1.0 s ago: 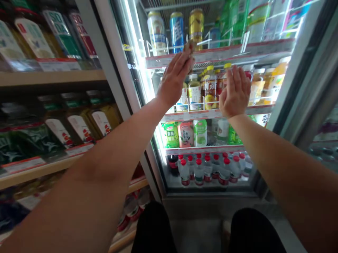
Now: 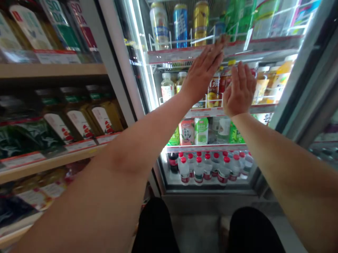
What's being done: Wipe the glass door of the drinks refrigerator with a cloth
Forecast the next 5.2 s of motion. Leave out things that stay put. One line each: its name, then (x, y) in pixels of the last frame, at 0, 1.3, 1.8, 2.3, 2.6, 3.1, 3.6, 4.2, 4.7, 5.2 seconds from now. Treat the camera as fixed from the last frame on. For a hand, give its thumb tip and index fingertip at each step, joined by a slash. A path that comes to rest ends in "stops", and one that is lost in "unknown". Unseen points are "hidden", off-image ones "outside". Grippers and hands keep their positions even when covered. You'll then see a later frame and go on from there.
small brownish cloth: (222, 41) (177, 45) (226, 64) (177, 81) (189, 82) (223, 51) (172, 44) (216, 69) (199, 88) (202, 106)
left hand: (211, 72)/(224, 60) (173, 73)/(185, 57) (209, 84)/(224, 76) (170, 101)/(181, 90) (178, 96)/(193, 89) (209, 76)/(224, 67) (170, 68)/(176, 48) (203, 92)/(217, 85) (185, 97)/(199, 89) (189, 108)/(203, 104)

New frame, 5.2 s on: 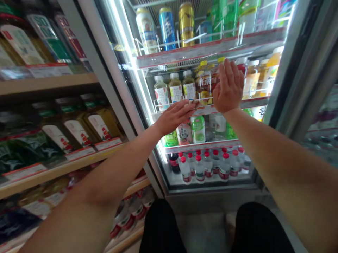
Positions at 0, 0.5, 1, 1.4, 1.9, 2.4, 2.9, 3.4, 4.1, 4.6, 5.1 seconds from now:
small brownish cloth: (194, 105) (213, 81) (203, 72) (199, 99) (192, 110) (186, 100) (155, 61) (151, 65) (175, 107) (218, 80) (212, 82)
left hand: (182, 108)/(195, 103) (200, 89)/(213, 83) (188, 84)/(201, 76) (184, 103)/(197, 100) (178, 109)/(190, 108) (171, 102)/(182, 102) (151, 84)/(162, 76) (144, 86)/(156, 77) (160, 109)/(175, 108) (182, 117)/(196, 107) (184, 118)/(187, 103)
right hand: (217, 88)/(219, 65) (217, 85)/(218, 64) (217, 86)/(219, 65) (217, 86)/(220, 65) (217, 84)/(220, 64) (217, 84)/(220, 63) (216, 84)/(220, 64) (220, 86)/(221, 65) (218, 88)/(220, 67) (216, 92)/(214, 76) (215, 89)/(213, 76)

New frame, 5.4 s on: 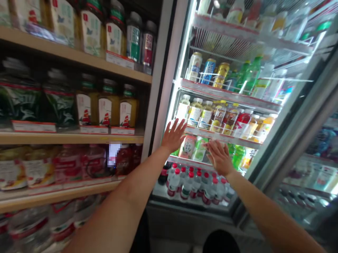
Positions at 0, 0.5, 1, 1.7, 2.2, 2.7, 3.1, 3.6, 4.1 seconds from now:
small brownish cloth: (209, 147) (193, 151) (189, 140) (199, 145) (210, 158) (237, 158) (257, 163) (230, 153) (204, 152)
right hand: (211, 150)/(208, 140) (203, 151)/(194, 146) (195, 146)/(187, 140) (207, 152)/(199, 145) (221, 158)/(211, 152) (244, 162)/(237, 154) (257, 165)/(261, 157) (230, 159)/(228, 148) (212, 156)/(203, 148)

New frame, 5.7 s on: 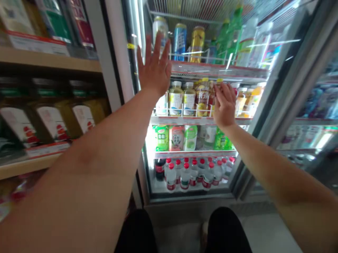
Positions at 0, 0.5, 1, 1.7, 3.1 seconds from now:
small brownish cloth: (217, 87) (196, 60) (207, 30) (186, 60) (216, 55)
right hand: (214, 104)/(209, 91) (204, 75)/(198, 61) (211, 49)/(211, 30) (199, 68)/(191, 52) (217, 71)/(217, 54)

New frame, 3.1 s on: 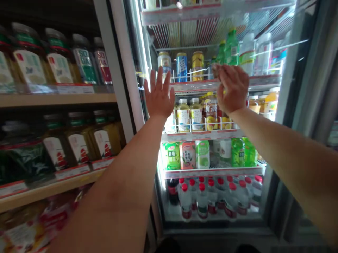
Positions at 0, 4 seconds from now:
left hand: (172, 90)/(170, 72) (166, 108)/(170, 95)

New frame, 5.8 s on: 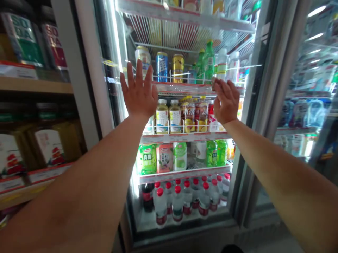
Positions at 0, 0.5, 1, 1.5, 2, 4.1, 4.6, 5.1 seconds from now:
small brownish cloth: (215, 84) (238, 84) (214, 90) (227, 87) (243, 93) hidden (243, 80) (217, 71)
right hand: (220, 97)/(216, 81) (236, 97)/(237, 81) (217, 103)/(215, 89) (230, 100)/(229, 87) (238, 103)/(240, 90) unknown

